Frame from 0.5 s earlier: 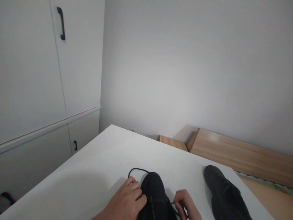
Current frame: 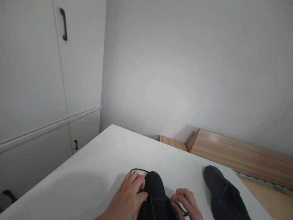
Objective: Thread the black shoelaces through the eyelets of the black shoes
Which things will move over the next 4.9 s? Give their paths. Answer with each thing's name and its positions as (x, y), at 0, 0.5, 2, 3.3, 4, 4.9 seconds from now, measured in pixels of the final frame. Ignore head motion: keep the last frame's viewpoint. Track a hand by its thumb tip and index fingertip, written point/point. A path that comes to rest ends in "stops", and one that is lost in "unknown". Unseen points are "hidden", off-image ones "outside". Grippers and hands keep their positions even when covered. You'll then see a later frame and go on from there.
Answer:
black shoelace: (147, 172) (142, 173) (148, 197) hidden (190, 186) (156, 191)
left hand: (143, 195)/(145, 203) (158, 208)/(154, 206) (142, 177)/(144, 175) outside/(169, 202) (204, 153)/(195, 152) (107, 138)/(108, 137)

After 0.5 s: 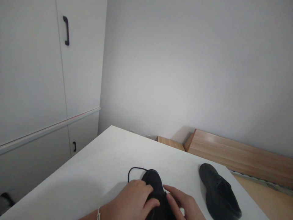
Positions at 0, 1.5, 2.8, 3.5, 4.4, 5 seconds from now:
black shoelace: (142, 170) (147, 191) (184, 179) (181, 170) (155, 185) (156, 186)
left hand: (156, 200)/(153, 199) (142, 174)/(143, 172) (170, 212)/(167, 195) (193, 146)/(186, 145) (109, 138)/(110, 136) (141, 189)/(144, 192)
right hand: (166, 199)/(161, 189) (164, 177)/(163, 179) (207, 105)/(209, 110) (206, 104)/(211, 105) (228, 195)/(227, 193) (172, 195)/(171, 198)

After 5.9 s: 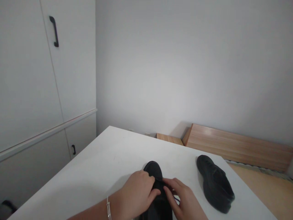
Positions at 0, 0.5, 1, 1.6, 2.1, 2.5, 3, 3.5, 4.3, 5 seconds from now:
black shoelace: (159, 182) (162, 182) (172, 185) (169, 177) (154, 183) (156, 183) (157, 183) (160, 183) (169, 191) (162, 188)
left hand: (156, 189)/(153, 188) (153, 182)/(156, 185) (182, 142)/(184, 149) (179, 153)/(181, 154) (123, 151)/(124, 155) (140, 182)/(146, 183) (145, 186)/(149, 194) (148, 192)/(154, 194) (172, 168)/(174, 173) (143, 159)/(142, 163)
right hand: (167, 187)/(160, 182) (169, 184)/(160, 184) (196, 157)/(194, 155) (185, 157)/(183, 152) (209, 183)/(206, 181) (177, 191)/(171, 186) (171, 192)/(166, 185) (170, 198)/(159, 188) (172, 176)/(170, 181) (194, 178)/(191, 176)

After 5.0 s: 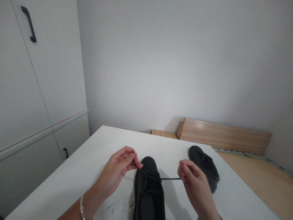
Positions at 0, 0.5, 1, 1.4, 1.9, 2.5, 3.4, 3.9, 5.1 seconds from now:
left hand: (135, 152)/(135, 157) (141, 182)/(145, 187) (142, 185)/(147, 191) (142, 190)/(151, 190) (140, 188)/(149, 190) (149, 177)/(152, 181) (146, 188)/(153, 185) (146, 191)/(148, 193) (153, 190)/(158, 192)
right hand: (183, 165)/(181, 164) (170, 184)/(163, 179) (169, 181)/(169, 185) (165, 192)/(163, 196) (169, 190)/(167, 188) (167, 185)/(163, 183) (167, 184)/(158, 175) (167, 186)/(156, 170) (162, 184)/(163, 185)

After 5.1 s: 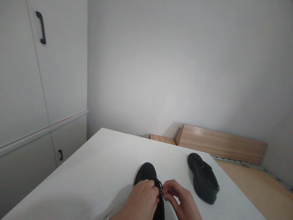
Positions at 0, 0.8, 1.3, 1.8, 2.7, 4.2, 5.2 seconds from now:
left hand: (154, 198)/(158, 201) (156, 195)/(159, 199) (156, 197)/(160, 199) (157, 193)/(163, 191) (160, 194)/(161, 196) (166, 193)/(163, 198) (160, 193)/(163, 201)
right hand: (162, 192)/(163, 193) (164, 189)/(164, 184) (168, 196)/(160, 182) (165, 193)/(159, 193) (163, 184)/(155, 184) (167, 187)/(164, 191) (160, 188)/(157, 192)

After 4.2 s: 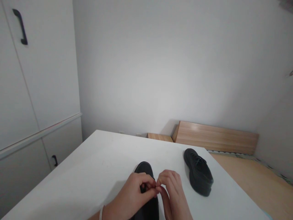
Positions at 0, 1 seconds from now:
left hand: (159, 190)/(157, 196) (153, 191)/(157, 199)
right hand: (160, 185)/(157, 189) (154, 186)/(151, 191)

